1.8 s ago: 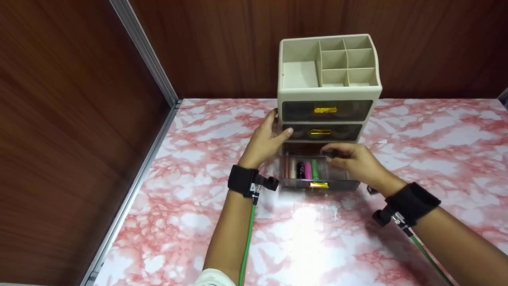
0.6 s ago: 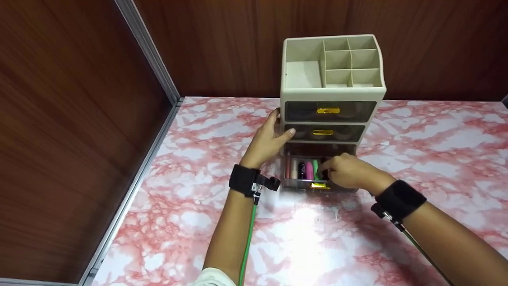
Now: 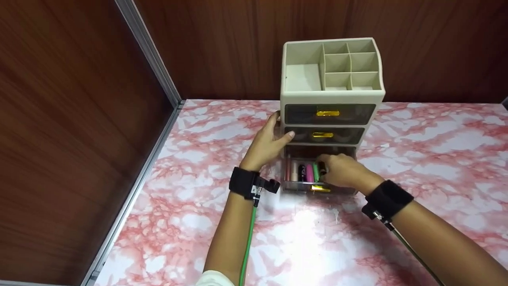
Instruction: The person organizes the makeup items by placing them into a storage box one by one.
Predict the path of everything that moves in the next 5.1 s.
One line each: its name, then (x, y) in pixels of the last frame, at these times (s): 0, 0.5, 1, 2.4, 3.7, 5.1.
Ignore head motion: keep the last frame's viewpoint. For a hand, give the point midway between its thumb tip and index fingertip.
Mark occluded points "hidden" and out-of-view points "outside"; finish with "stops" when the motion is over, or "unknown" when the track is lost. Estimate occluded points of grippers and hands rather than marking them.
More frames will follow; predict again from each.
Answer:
right hand: (323, 170) (326, 172) (322, 168) (341, 164) (380, 172) (378, 187)

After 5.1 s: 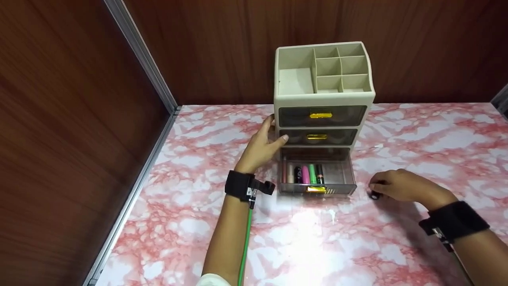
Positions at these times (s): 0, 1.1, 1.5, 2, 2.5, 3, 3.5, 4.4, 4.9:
glossy black lipstick with silver end: (375, 191) (375, 176) (373, 172) (369, 172) (375, 173) (358, 171) (332, 164) (328, 172) (326, 174)
right hand: (373, 186) (373, 168) (373, 160) (367, 163) (365, 159) (349, 157) (336, 147) (328, 156) (327, 162)

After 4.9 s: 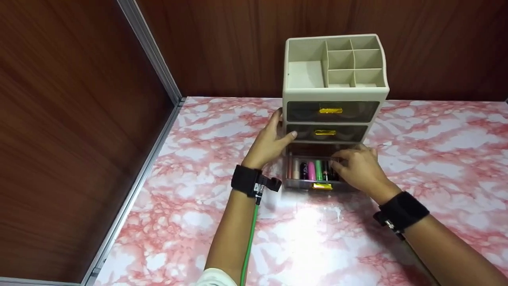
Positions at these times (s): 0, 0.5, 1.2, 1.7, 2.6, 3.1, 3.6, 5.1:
translucent drawer with gold handle: (323, 174) (323, 174) (323, 174) (323, 174) (323, 174) (323, 174) (323, 172) (324, 162)
left hand: (293, 117) (293, 117) (294, 116) (294, 116) (293, 117) (293, 124) (291, 153) (290, 172)
right hand: (335, 158) (335, 160) (334, 161) (334, 163) (340, 160) (351, 162) (371, 173) (368, 173)

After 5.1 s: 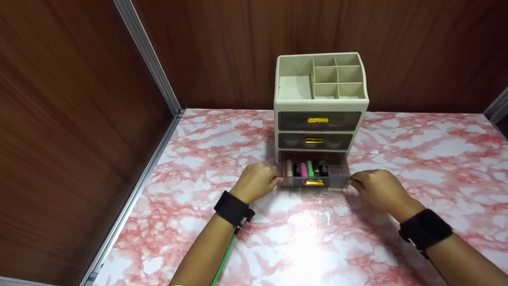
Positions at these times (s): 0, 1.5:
translucent drawer with gold handle: (314, 170) (312, 158)
left hand: (281, 179) (282, 155)
right hand: (355, 180) (351, 157)

